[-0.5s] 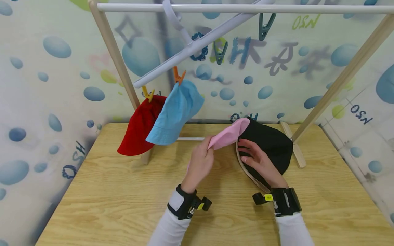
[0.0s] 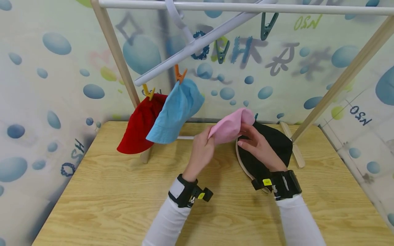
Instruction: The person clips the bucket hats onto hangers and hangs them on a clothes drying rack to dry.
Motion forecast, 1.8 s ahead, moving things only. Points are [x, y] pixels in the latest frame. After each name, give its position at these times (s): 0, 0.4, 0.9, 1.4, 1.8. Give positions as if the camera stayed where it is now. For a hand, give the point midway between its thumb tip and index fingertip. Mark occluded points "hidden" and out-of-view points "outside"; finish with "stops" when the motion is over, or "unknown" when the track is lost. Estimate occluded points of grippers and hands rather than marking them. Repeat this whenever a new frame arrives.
pink bucket hat: [229, 126] [225, 118] [221, 106] [220, 101] [220, 98]
left hand: [211, 132] [207, 124] [205, 113] [204, 107] [201, 103]
right hand: [235, 133] [229, 123] [226, 107] [227, 85] [229, 62]

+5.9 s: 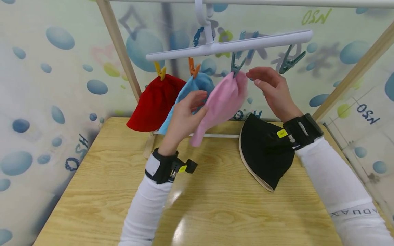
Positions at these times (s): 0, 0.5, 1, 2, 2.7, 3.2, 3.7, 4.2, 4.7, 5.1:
black bucket hat: [265, 151] [265, 151] [265, 151] [266, 147] [261, 147] [252, 152] [243, 159] [240, 159] [239, 158] [236, 156]
left hand: [204, 100] [216, 108] [250, 141] [278, 185] [261, 188] [241, 185] [222, 179] [235, 183] [240, 186] [233, 177]
right hand: [249, 76] [257, 91] [269, 96] [279, 111] [278, 117] [276, 120] [277, 122] [273, 123] [273, 127] [274, 128]

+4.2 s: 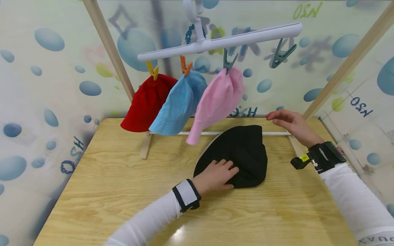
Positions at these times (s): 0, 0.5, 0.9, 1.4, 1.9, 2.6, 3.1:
black bucket hat: [236, 156] [235, 156] [232, 154] [233, 156] [232, 154] [229, 150] [232, 150]
left hand: [232, 180] [236, 183] [229, 174] [224, 168] [223, 164] [218, 147] [224, 140]
right hand: [268, 119] [268, 123] [268, 124] [266, 122] [266, 122] [285, 74] [291, 47]

